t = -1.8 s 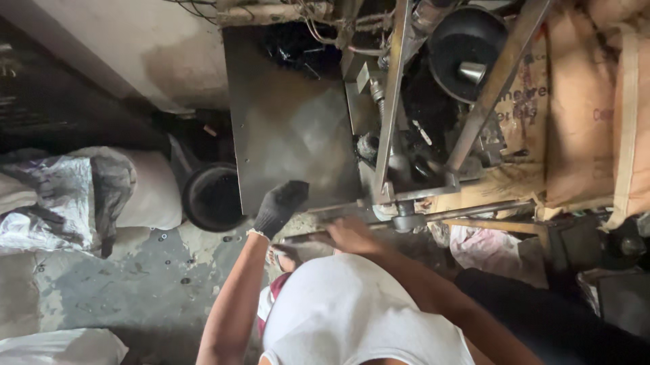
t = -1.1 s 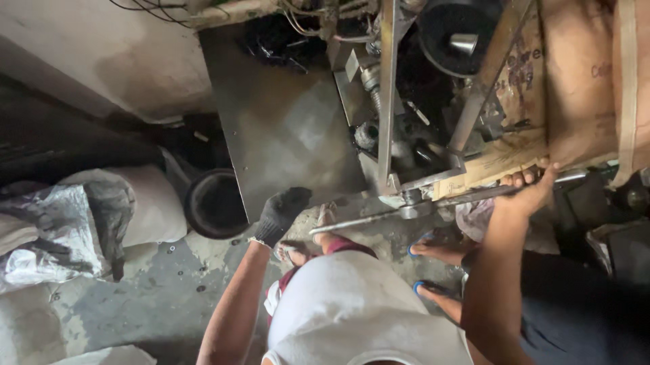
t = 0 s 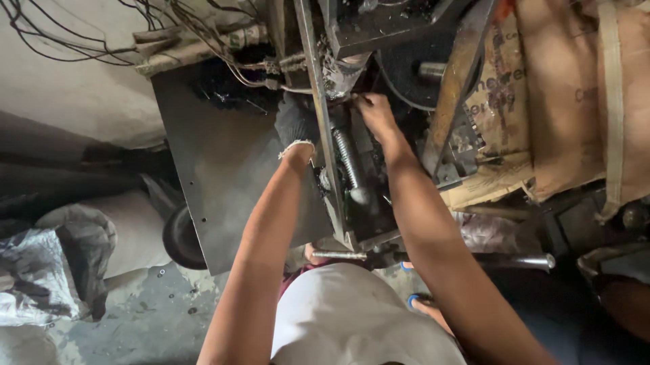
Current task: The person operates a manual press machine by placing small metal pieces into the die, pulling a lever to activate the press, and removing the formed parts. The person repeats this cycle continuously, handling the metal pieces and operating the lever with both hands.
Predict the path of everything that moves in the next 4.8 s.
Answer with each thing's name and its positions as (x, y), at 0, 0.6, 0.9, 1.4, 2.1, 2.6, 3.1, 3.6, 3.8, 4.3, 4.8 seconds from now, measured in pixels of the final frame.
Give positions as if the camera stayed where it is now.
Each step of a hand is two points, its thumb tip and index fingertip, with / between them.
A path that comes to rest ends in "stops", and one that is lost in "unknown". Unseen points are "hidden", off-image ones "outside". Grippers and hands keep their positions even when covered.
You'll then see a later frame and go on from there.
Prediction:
steel split die block: (327, 104) (272, 175) (259, 221) (258, 212) (288, 228) (276, 241) (243, 243) (234, 245) (233, 247) (243, 246) (240, 247)
black molded ring cluster: hidden hidden hidden hidden hidden hidden hidden (253, 237) (261, 228) (204, 138) (204, 138)
left hand: (316, 101)/(290, 92) (267, 189)/(249, 165) (271, 239)/(239, 213) (270, 224)/(261, 193) (294, 239)/(289, 192) (284, 245)/(272, 207) (239, 272)/(199, 232) (234, 276)/(203, 229) (239, 277)/(198, 230) (247, 275)/(206, 234) (243, 272)/(208, 234)
right hand: (354, 99)/(354, 108) (366, 210)/(363, 201) (365, 213)/(368, 209) (366, 216)/(369, 211) (364, 213)/(367, 210) (363, 213)/(366, 208) (268, 235)/(271, 228) (247, 241)/(249, 237) (272, 235)/(271, 233) (261, 184)/(263, 181) (291, 238)/(259, 216)

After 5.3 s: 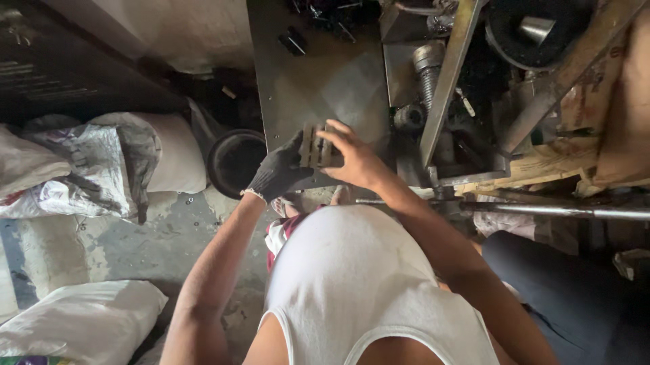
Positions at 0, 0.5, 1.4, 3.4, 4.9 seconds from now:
long steel crank handle bar: (493, 208) (493, 208) (493, 208) (485, 195) (469, 207)
steel split die block: (319, 148) (337, 145) (415, 45) (440, 47) (440, 47)
left hand: (309, 174)/(304, 130) (344, 165)/(320, 139) (404, 57)/(391, 43) (348, 184)/(355, 175) (360, 220)/(354, 213)
right hand: (328, 171)/(324, 127) (422, 170)/(425, 146) (462, 144)/(467, 139) (548, 195)/(535, 205) (585, 178)/(575, 174)

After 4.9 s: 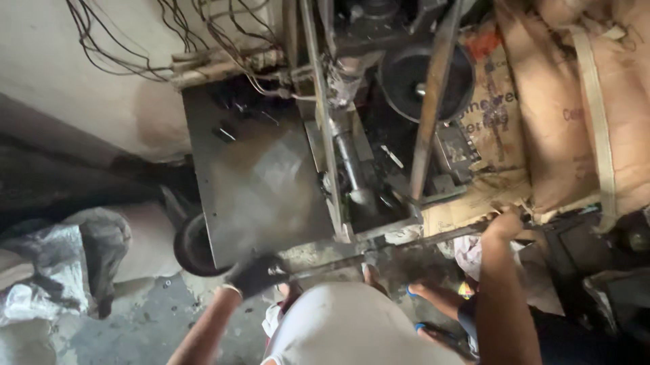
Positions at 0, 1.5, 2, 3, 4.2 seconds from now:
left hand: (286, 278)/(282, 271) (334, 163)/(326, 162) stops
right hand: (507, 200)/(498, 198) (449, 128)/(448, 123) (451, 129)/(450, 121) (453, 128)/(451, 120) (463, 122)/(455, 118)

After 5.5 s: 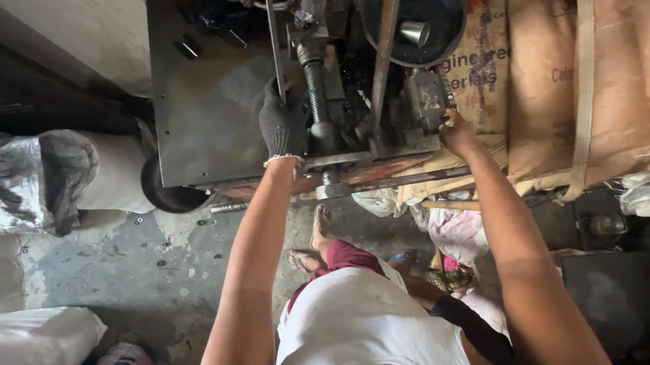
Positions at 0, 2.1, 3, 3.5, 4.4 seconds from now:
long steel crank handle bar: (340, 191) (360, 190) (387, 203) (373, 195) (382, 189)
left hand: (292, 82)/(281, 71) (265, 202)/(266, 197) (301, 202)/(300, 191) (228, 165)/(233, 156) (231, 168)/(238, 160)

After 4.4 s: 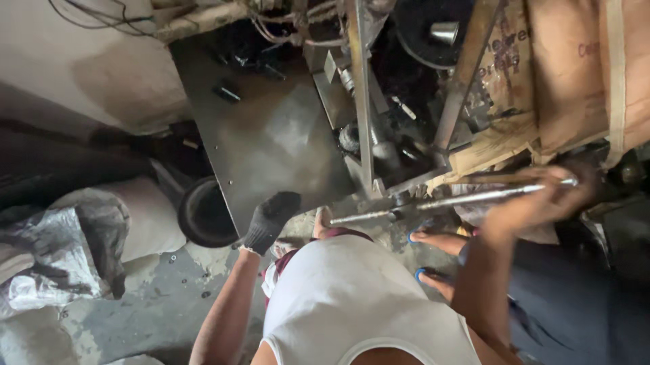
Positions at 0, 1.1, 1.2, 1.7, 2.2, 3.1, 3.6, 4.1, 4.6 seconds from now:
steel split die block: (333, 67) (315, 75) (302, 102) (284, 181) (288, 160) (303, 174) (269, 193) stops
black molded ring cluster: hidden hidden hidden hidden hidden hidden (281, 186) (224, 95) (224, 95)
left hand: (293, 209)/(297, 198) (308, 84)/(289, 71) (297, 109)/(279, 87) (296, 202)/(266, 168) (303, 177)/(293, 150) (303, 200)/(289, 156) (262, 227)/(217, 185) (265, 224)/(232, 190) (272, 224)/(230, 188)
right hand: (556, 170)/(564, 167) (401, 61)/(397, 58) (404, 100)/(401, 91) (399, 158)/(401, 154) (397, 160)/(400, 156) (390, 176)/(390, 172) (302, 178)/(307, 169) (280, 113)/(284, 106) (317, 191)/(284, 165)

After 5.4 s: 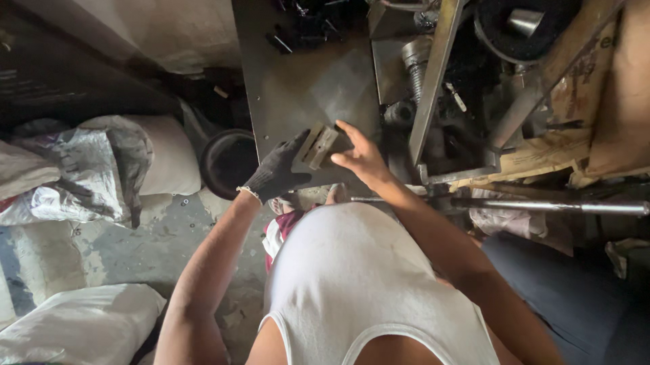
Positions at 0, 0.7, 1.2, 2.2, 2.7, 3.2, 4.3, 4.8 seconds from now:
long steel crank handle bar: (493, 204) (493, 204) (493, 204) (493, 204) (491, 193) (446, 201) (465, 208) (440, 206)
steel split die block: (319, 146) (382, 71) (408, 36) (413, 45) (414, 40) stops
left hand: (309, 177)/(303, 128) (389, 88)/(368, 71) (403, 50)/(392, 10) (410, 48)/(403, 40) (329, 151)/(329, 138) (324, 161)/(322, 149) (373, 214)/(362, 212) (358, 222)/(344, 218)
right hand: (332, 160)/(335, 123) (468, 137)/(479, 125) (469, 135)/(473, 130) (466, 131)/(467, 142) (524, 202)/(532, 193) (399, 201)/(397, 190) (606, 176)/(606, 170) (586, 168)/(579, 164)

